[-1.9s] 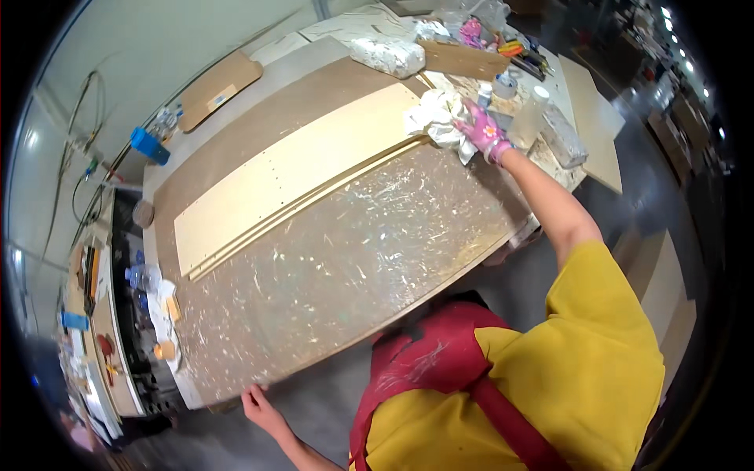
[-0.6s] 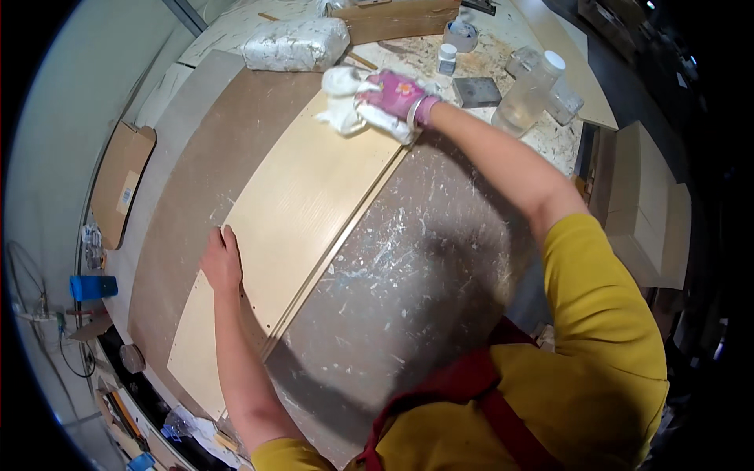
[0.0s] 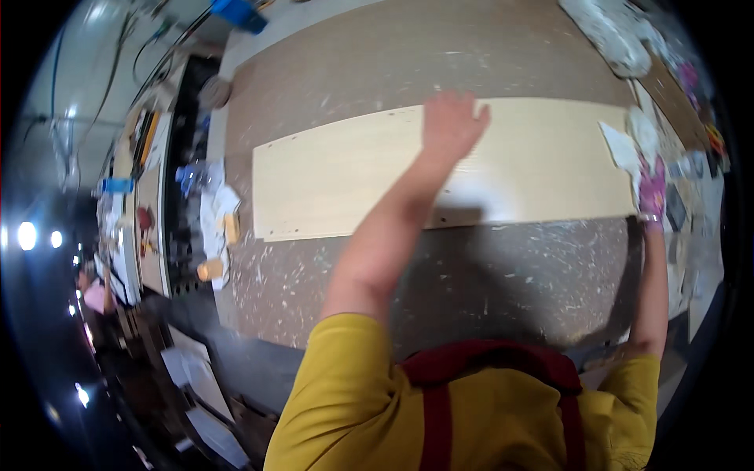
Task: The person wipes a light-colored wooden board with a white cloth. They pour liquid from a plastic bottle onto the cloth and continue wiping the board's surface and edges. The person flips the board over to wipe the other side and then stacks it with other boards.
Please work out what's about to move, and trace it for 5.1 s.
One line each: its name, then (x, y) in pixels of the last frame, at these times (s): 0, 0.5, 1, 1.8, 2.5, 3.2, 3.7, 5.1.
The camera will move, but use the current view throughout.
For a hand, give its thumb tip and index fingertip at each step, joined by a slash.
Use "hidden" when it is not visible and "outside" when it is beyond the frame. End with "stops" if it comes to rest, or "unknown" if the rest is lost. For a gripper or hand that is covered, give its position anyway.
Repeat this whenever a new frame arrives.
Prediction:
white cloth: (630, 147) (641, 149) (355, 238) (602, 124) (632, 321) (640, 273) (642, 345) (684, 335)
clear plastic bottle with white cap: (693, 247) (693, 247) (693, 247) (693, 247) (693, 247) (693, 247) (693, 247) (697, 273)
left hand: (484, 109)/(466, 102) (347, 167)/(335, 152) (283, 195)/(269, 179) (277, 196)/(265, 180) (582, 216)/(578, 206) (649, 245)/(648, 218) (571, 238)/(588, 205) (678, 283)/(695, 252)
right hand: (644, 167)/(652, 152) (661, 170)/(662, 147) (357, 282)/(337, 253) (597, 126)/(607, 110) (637, 332)/(644, 300) (660, 309)/(670, 299) (679, 319)/(678, 312) (685, 355)/(692, 338)

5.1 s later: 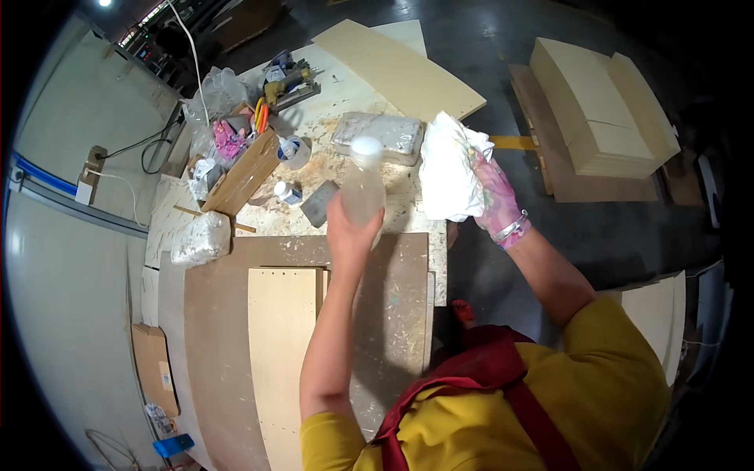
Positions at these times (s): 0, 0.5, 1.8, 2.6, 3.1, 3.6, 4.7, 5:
white cloth: (451, 168) (402, 286) (394, 299) (461, 273) (447, 297) (253, 325) (301, 287) (284, 357)
clear plastic bottle with white cap: (362, 188) (361, 343) (334, 335) (354, 197) (356, 174) stops
left hand: (379, 213)/(345, 189) (358, 356)/(346, 328) (309, 348)/(311, 324) (344, 191)/(320, 177) (279, 331)/(251, 318) (300, 441)/(279, 437) (296, 436)/(276, 430) (296, 453)/(278, 447)
right hand: (478, 154)/(460, 141) (409, 268)/(388, 268) (399, 279)/(378, 290) (477, 253)/(457, 254) (463, 282)/(435, 277) (266, 321)/(254, 317) (308, 322)/(301, 311) (291, 367)/(286, 354)

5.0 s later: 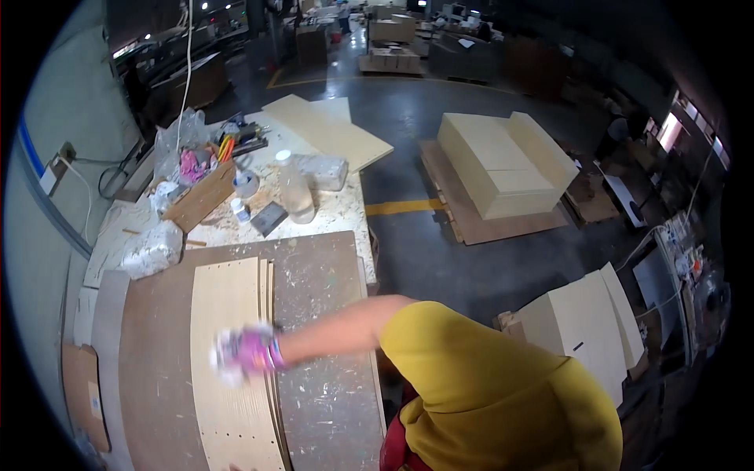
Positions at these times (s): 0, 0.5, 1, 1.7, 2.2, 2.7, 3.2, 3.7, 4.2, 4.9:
white cloth: (230, 356) outside outside outside outside outside outside outside outside outside
light wooden board with drilled holes: (236, 394) (236, 394) (236, 394) (248, 424) (248, 426) (247, 423) (246, 444) (244, 445) (242, 457) (247, 468)
left hand: outside outside outside (283, 469)/(252, 463) (276, 457)/(255, 455) (287, 446)/(259, 444) (273, 462)/(250, 456) (276, 452)/(248, 454) stops
right hand: (237, 365)/(231, 355) outside outside outside outside outside outside outside outside outside

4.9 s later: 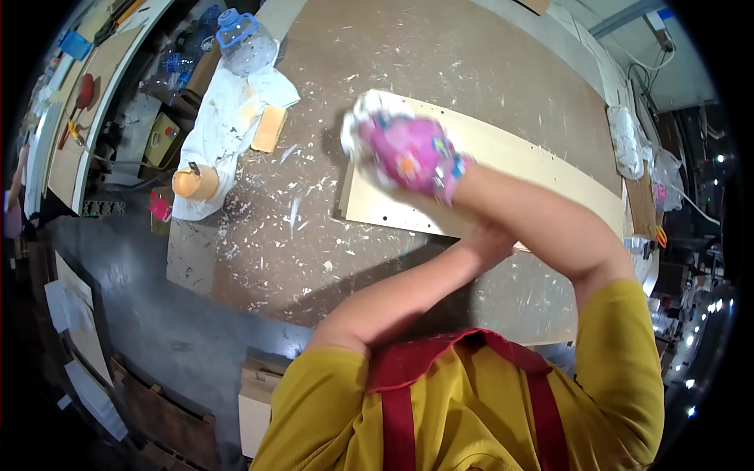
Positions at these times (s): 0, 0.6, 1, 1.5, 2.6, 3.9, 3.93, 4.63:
white cloth: (365, 130) (492, 114) (486, 161) (488, 161) (591, 165) (615, 229) (618, 228) (628, 317)
light wooden board with drilled holes: (507, 186) (528, 196) (532, 198) (533, 198) (524, 198) (508, 202) (509, 202) (535, 294)
left hand: (515, 236)/(530, 208) (459, 205)/(460, 196) (352, 153)/(346, 135) (354, 153)/(350, 134) (352, 196)/(339, 159) (340, 94)/(355, 107) (337, 93)/(354, 104) (228, 256)/(283, 253)
right hand: (367, 142)/(373, 133) (497, 111)/(501, 89) (494, 166)/(503, 145) (495, 166)/(504, 146) (591, 170)/(587, 168) (626, 229)/(620, 222) (628, 231)/(622, 223) (635, 302)/(641, 293)

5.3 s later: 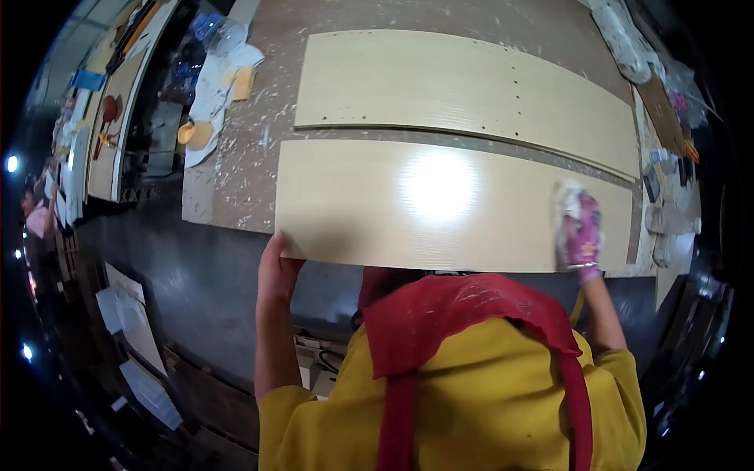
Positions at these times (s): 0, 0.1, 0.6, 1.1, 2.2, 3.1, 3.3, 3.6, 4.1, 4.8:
white cloth: (570, 206) (476, 208) (351, 204) (496, 231) (587, 185) (310, 153) (291, 226) (337, 217) (562, 124) (316, 62)
light wooden board with drilled holes: (471, 208) (467, 209) (473, 207) (463, 207) (460, 212) (477, 199) (479, 177) (501, 171) (485, 214) (485, 214)
left hand: (276, 232)/(295, 225) (282, 234)/(298, 238) (278, 242)/(300, 245) (266, 231)/(286, 234) (261, 225)/(277, 229) (309, 244)/(322, 240) (321, 241)/(326, 237) (326, 240)/(333, 238) (283, 216)/(289, 219) (314, 106)/(301, 93)
right hand: (571, 214)/(579, 193) (487, 221)/(483, 194) (365, 229)/(350, 204) (485, 253)/(493, 232) (571, 205)/(581, 182) (332, 183)/(315, 160) (323, 226)/(299, 224) (366, 235)/(342, 221) (571, 126)/(574, 106) (339, 78)/(329, 64)

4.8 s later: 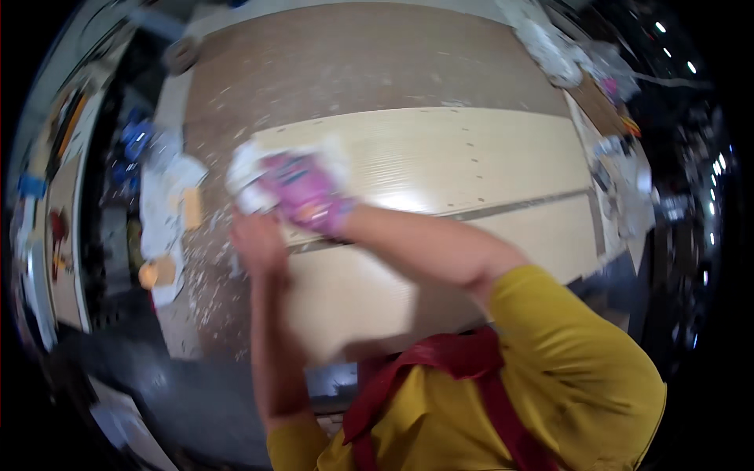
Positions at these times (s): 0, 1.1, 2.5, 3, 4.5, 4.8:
white cloth: (262, 174) (528, 137) (563, 130) (584, 169) (604, 258) (622, 250)
light wooden board with drilled holes: (442, 162) (442, 162) (442, 162) (442, 162) (523, 237) (509, 240)
left hand: (268, 217)/(250, 204) (219, 181)/(204, 177) (522, 127)/(512, 106) (512, 112)/(508, 96) (462, 304)/(489, 289) (454, 301)/(464, 269)
right hand: (290, 187)/(275, 173) (523, 157)/(523, 139) (563, 135)/(564, 125) (586, 176)/(583, 164) (612, 245)/(608, 242) (631, 245)/(632, 241)

